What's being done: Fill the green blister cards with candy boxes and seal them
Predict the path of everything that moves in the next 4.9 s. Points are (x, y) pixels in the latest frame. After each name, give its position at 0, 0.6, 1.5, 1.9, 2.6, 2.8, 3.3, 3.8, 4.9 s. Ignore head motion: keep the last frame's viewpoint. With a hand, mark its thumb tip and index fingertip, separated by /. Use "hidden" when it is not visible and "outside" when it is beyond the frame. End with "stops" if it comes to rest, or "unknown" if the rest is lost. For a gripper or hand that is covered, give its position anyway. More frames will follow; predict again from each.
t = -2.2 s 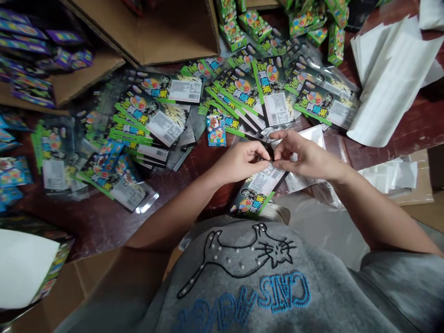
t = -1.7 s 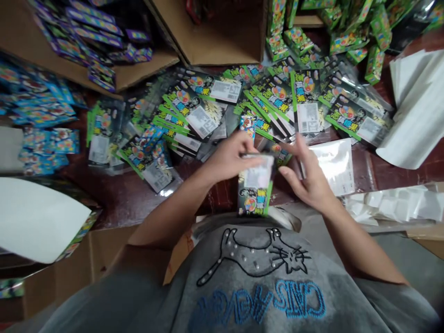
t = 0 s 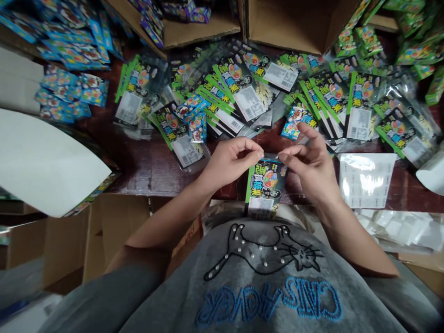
green blister card: (265, 187) (266, 193) (135, 176) (138, 172) stops
green blister card: (177, 137) (177, 137) (177, 137) (197, 151) (229, 184) (218, 170) (242, 187) (270, 210) (239, 187)
left hand: (263, 156)/(261, 158) (266, 171)/(264, 168) (127, 147)/(114, 141) (192, 134)/(179, 124) (182, 171)/(186, 171) (168, 189)/(184, 201) (248, 185)/(248, 183) (271, 221)/(267, 203) (234, 188)/(232, 175)
right hand: (280, 158)/(296, 123) (274, 172)/(277, 169) (202, 183)/(182, 159) (209, 177)/(201, 154) (262, 197)/(248, 195) (248, 194)/(236, 187) (251, 173)/(245, 153) (290, 225)/(280, 216) (240, 174)/(243, 167)

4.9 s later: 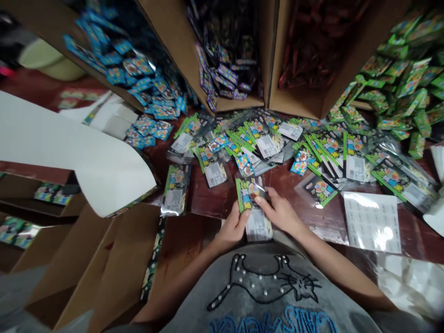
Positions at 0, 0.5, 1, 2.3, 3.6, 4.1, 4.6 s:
green blister card: (253, 208) (259, 190) stops
blue candy box: (301, 161) (301, 161) (301, 161) (288, 189) (284, 189) stops
red candy box: hidden hidden hidden (320, 176) (325, 186) (317, 200) (314, 199)
green candy box: hidden hidden hidden hidden (359, 181) (355, 201) (328, 193)
left hand: (249, 208)/(248, 197) (234, 129)/(235, 118) (248, 88)/(249, 88) (286, 197)/(299, 179) (252, 211)/(283, 193) (313, 206)/(332, 180) (254, 200)/(276, 204)
right hand: (255, 196)/(258, 192) (295, 130)/(300, 117) (291, 43)/(291, 46) (305, 207)/(307, 183) (368, 181)/(371, 165) (348, 213)/(372, 204) (318, 207)/(331, 173)

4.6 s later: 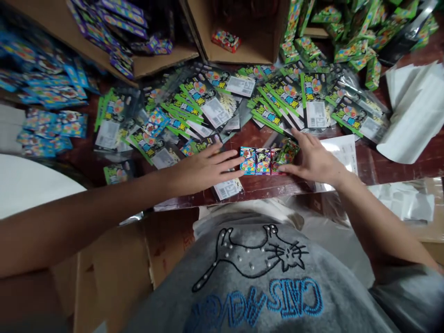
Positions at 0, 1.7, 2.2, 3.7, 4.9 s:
green blister card: (218, 172) (210, 184) (208, 185) (219, 183) (229, 179)
purple candy box: (262, 161) (262, 161) (262, 161) (250, 175) hidden
red candy box: (277, 161) (278, 160) (278, 160) (262, 172) (256, 171)
green candy box: (289, 151) (343, 103) hidden (284, 145) (284, 145)
left hand: (217, 180)/(241, 177) (223, 200)/(217, 170) (221, 200)/(216, 170) (230, 196)/(225, 165) (238, 193)/(235, 161)
right hand: (281, 168)/(291, 128) (349, 102)/(349, 90) (271, 169)/(265, 127) (255, 186)/(241, 167) (263, 190)/(255, 152)

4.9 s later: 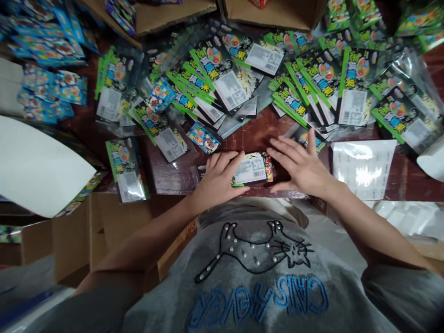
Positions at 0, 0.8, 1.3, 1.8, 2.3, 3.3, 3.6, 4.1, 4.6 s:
green blister card: (237, 170) (242, 173) (280, 153) (286, 173) (296, 171) (303, 177) (307, 175) (306, 177) (301, 168)
green candy box: (307, 141) (280, 177) (298, 115) hidden hidden hidden hidden hidden hidden
left hand: (244, 187)/(246, 152) (249, 187)/(255, 155) (282, 162)/(274, 116) (285, 166)/(281, 135) (294, 142)/(297, 139) (315, 146)/(308, 147) (321, 153)/(316, 147) (317, 157)/(312, 156) (319, 143)/(328, 122)
right hand: (273, 190)/(271, 147) (277, 192)/(269, 163) (300, 152)/(311, 109) (305, 158)/(305, 146) (322, 157)/(331, 148) (329, 151)/(325, 155) (335, 160)/(334, 154) (332, 168)/(330, 164) (386, 153)/(380, 147)

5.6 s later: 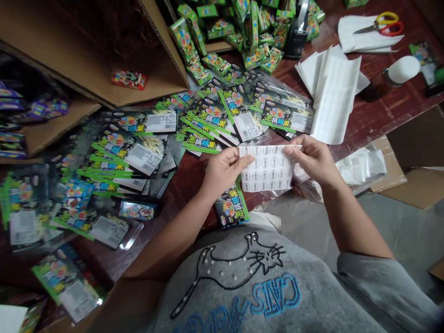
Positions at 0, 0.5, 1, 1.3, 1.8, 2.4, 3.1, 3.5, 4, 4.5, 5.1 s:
green blister card: (231, 202) (231, 202) (220, 202) (202, 215) (196, 226) (202, 224) (162, 201) (191, 213) (194, 224) (196, 228) (205, 226)
sheet of round stickers: (266, 167) (266, 172) (241, 195) stops
left hand: (255, 154)/(238, 168) (256, 155)/(248, 166) (209, 176)/(209, 172) (193, 184)/(196, 183) (193, 200)/(196, 196) (195, 199)/(199, 197) (135, 226)/(111, 215) (183, 214)/(163, 193) (168, 212)/(164, 195) (172, 212)/(175, 209) (181, 219)/(183, 215)
right hand: (282, 151)/(288, 153) (287, 155)/(287, 155) (240, 168)/(230, 133) (198, 184)/(186, 135) (211, 200)/(178, 178) (201, 198)/(170, 159) (211, 202)/(222, 162) (190, 196)/(188, 152) (194, 202)/(194, 159) (182, 210)/(179, 163) (188, 212)/(181, 189)

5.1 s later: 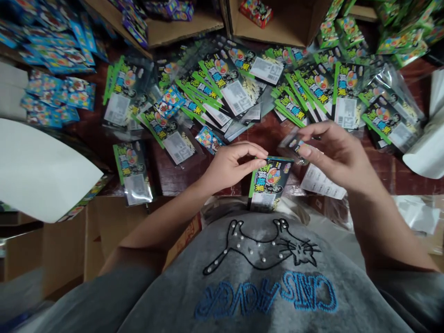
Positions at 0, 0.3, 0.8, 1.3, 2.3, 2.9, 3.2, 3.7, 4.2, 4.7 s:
green blister card: (269, 183) (266, 185) (120, 169) (119, 162) stops
green blister card: (228, 81) (228, 81) (222, 84) (215, 89) (241, 149) (223, 151) (174, 174) (179, 153) stops
red candy box: (256, 11) (256, 11) (256, 11) (256, 11) (256, 11) (256, 11) (256, 11) (256, 11) (252, 8) (288, 123)
blue candy box: (210, 140) (210, 140) (210, 140) (210, 140) (210, 140) (210, 140) (210, 140) (242, 157) (244, 166) (244, 166)
left hand: (266, 164)/(266, 162) (264, 163)/(264, 160) (94, 154)/(74, 142) (129, 120)/(147, 119) (243, 139)/(243, 138) (210, 157)/(210, 155) (156, 173)/(166, 171) (153, 150)/(145, 140) outside (254, 119)/(259, 97)
right hand: (294, 159)/(291, 136) (274, 161)/(271, 152) (238, 140)/(223, 107) (243, 139)/(220, 121) (252, 126)/(254, 119) (230, 165)/(236, 160) (204, 168)/(196, 147) (240, 166)/(227, 159) (256, 29)/outside (282, 114)/(280, 110)

